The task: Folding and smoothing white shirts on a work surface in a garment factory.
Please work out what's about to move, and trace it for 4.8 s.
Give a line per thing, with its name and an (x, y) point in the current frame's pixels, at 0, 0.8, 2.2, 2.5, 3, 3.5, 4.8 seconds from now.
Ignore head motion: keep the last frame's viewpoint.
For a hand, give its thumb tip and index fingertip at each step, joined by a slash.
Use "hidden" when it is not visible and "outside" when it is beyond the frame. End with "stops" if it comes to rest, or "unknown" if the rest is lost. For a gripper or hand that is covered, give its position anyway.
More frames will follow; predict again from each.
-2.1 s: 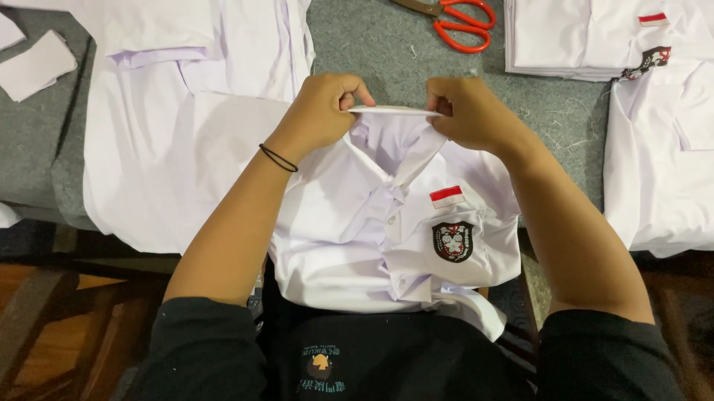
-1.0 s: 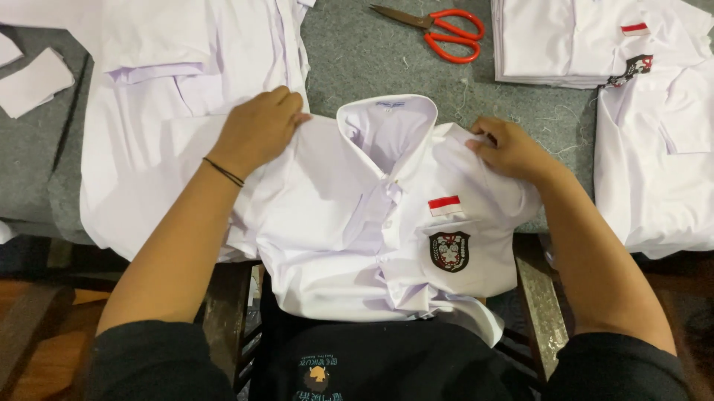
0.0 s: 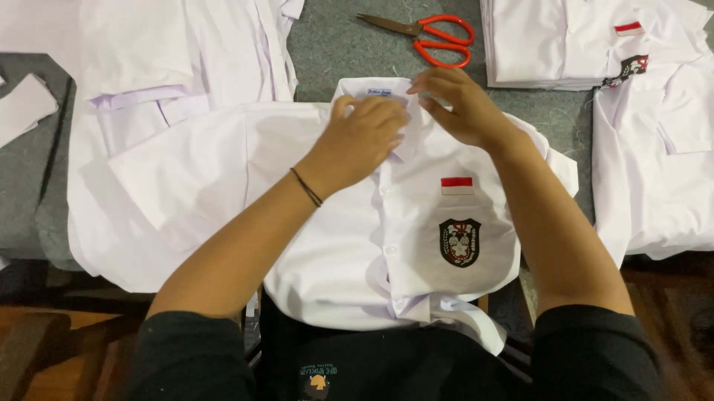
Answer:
white short-sleeved shirt with badge: (386, 232) (384, 218) (382, 210) stops
left hand: (398, 141)/(406, 122) (397, 154)/(400, 114) (344, 87)/(344, 81) (347, 88)/(342, 80) (345, 85)/(342, 74) (347, 86)/(344, 77) (351, 69)/(348, 64)
right hand: (421, 99)/(410, 92) (394, 95)/(397, 91) (367, 124)/(376, 122) (368, 119)/(376, 121) (364, 120)/(373, 122) (371, 123)/(376, 128) (404, 67)/(414, 67)

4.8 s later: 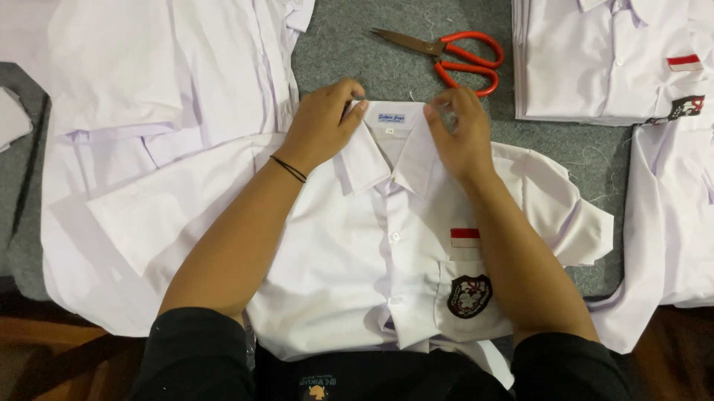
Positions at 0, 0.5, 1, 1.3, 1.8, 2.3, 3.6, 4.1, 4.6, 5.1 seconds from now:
white short-sleeved shirt with badge: (392, 267) (393, 266) (393, 267) (392, 267) (394, 266) (393, 265) (414, 290) (403, 276) (403, 256) (407, 258)
left hand: (365, 105)/(362, 97) (381, 114)/(380, 111) (381, 113)/(377, 110) (409, 126)/(410, 113) (420, 113)/(416, 111) (424, 109)/(427, 112) (411, 84)/(425, 86) (425, 89)/(399, 100) (415, 95)/(404, 105) (462, 151)/(478, 127)
right hand: (426, 107)/(437, 106) (411, 123)/(416, 113) (414, 122)/(414, 117) (418, 122)/(416, 115) (433, 127)/(430, 112) (436, 124)/(441, 111) (670, 199)/(666, 206) (644, 178)/(646, 221) (643, 160)/(658, 192) (612, 145)/(622, 153)

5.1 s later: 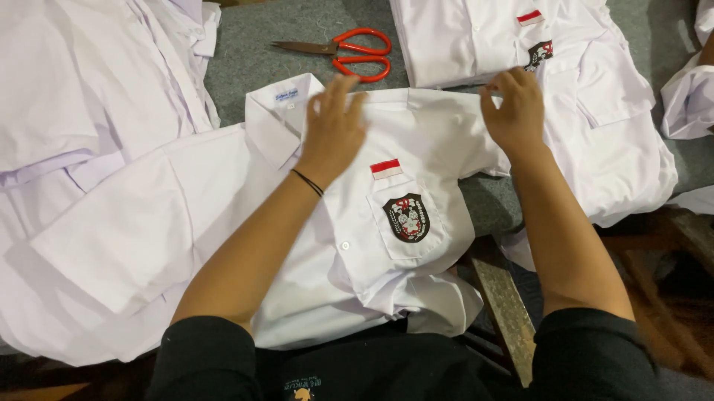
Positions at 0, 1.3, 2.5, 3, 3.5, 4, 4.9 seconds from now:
white short-sleeved shirt with badge: (340, 228) (329, 229) (311, 259) (276, 274) (263, 290) (297, 265) (290, 289)
left hand: (360, 121)/(364, 96) (394, 277)/(408, 243) (59, 249)/outside outside outside (74, 270)/(57, 263) (9, 284)/(35, 262)
right hand: (485, 89)/(494, 94) (414, 189)/(407, 161) (109, 238)/(85, 226) (16, 241)/(23, 241) (16, 311)/outside (65, 250)/(34, 238) (95, 238)/(97, 225)

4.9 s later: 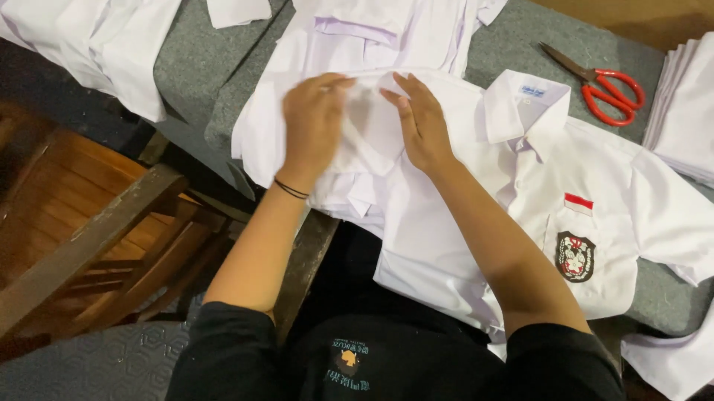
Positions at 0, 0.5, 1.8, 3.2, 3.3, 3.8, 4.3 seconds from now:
white short-sleeved shirt with badge: (508, 228) (507, 240) (502, 227) (544, 171) stops
left hand: (339, 90)/(354, 87) (292, 115)/(272, 63) (438, 76)/(427, 71) (415, 183)/(404, 144) (413, 178)/(408, 146) (463, 226)/(467, 209) (510, 255)/(513, 260)
right hand: (404, 97)/(384, 91) (407, 134)/(405, 103) (644, 152)/(648, 133) (643, 256)/(666, 237) (647, 256)/(664, 236) (569, 253)/(578, 251) (591, 210)/(583, 229)

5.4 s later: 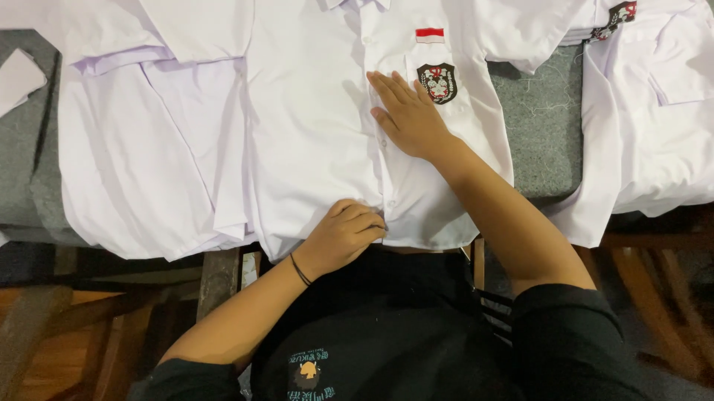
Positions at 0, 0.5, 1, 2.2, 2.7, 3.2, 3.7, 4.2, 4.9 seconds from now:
white short-sleeved shirt with badge: (375, 120) (371, 120) (367, 124) (371, 119) (378, 123) (456, 101) (398, 78) (374, 134) (386, 131)
left hand: (377, 228)/(383, 236) (335, 213)/(341, 191) (262, 224)/(242, 194) (293, 149)/(287, 119) (260, 59)/(250, 44) outside outside (227, 173)/(219, 176) (172, 222)/(192, 210)
right hand: (376, 108)/(371, 76) (366, 160)/(363, 125) (364, 160)/(360, 129) (340, 179)/(333, 145) (372, 162)/(369, 170) (617, 25)/(636, 23) outside (530, 121)/(557, 117) (618, 111)/(616, 111)

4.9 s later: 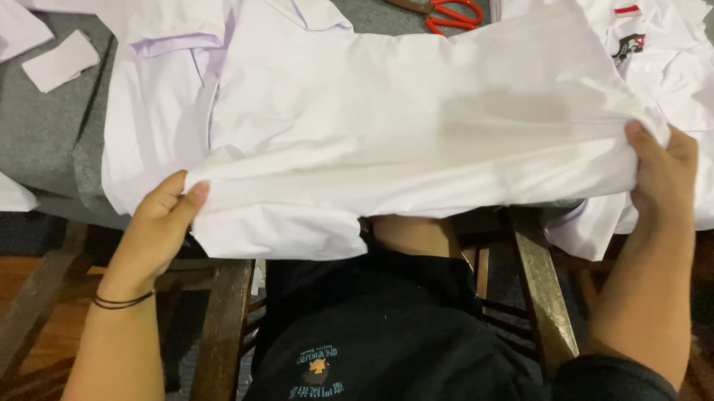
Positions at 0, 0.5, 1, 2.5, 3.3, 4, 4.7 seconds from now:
white short-sleeved shirt with badge: (407, 128) (397, 142) (400, 136) (390, 84) (376, 96) (375, 98) (373, 101)
left hand: (209, 189)/(225, 183) (227, 99)/(207, 85) (238, 31)/(229, 38) (227, 157)/(215, 136) (441, 181)/(427, 134) (468, 237)/(469, 211) (488, 288)/(505, 276)
right hand: (620, 129)/(618, 130) (571, 80)/(584, 82) (558, 53)/(577, 60) (586, 169)/(599, 168) (471, 135)/(461, 124) (471, 139)/(461, 127) (469, 141)/(461, 129)

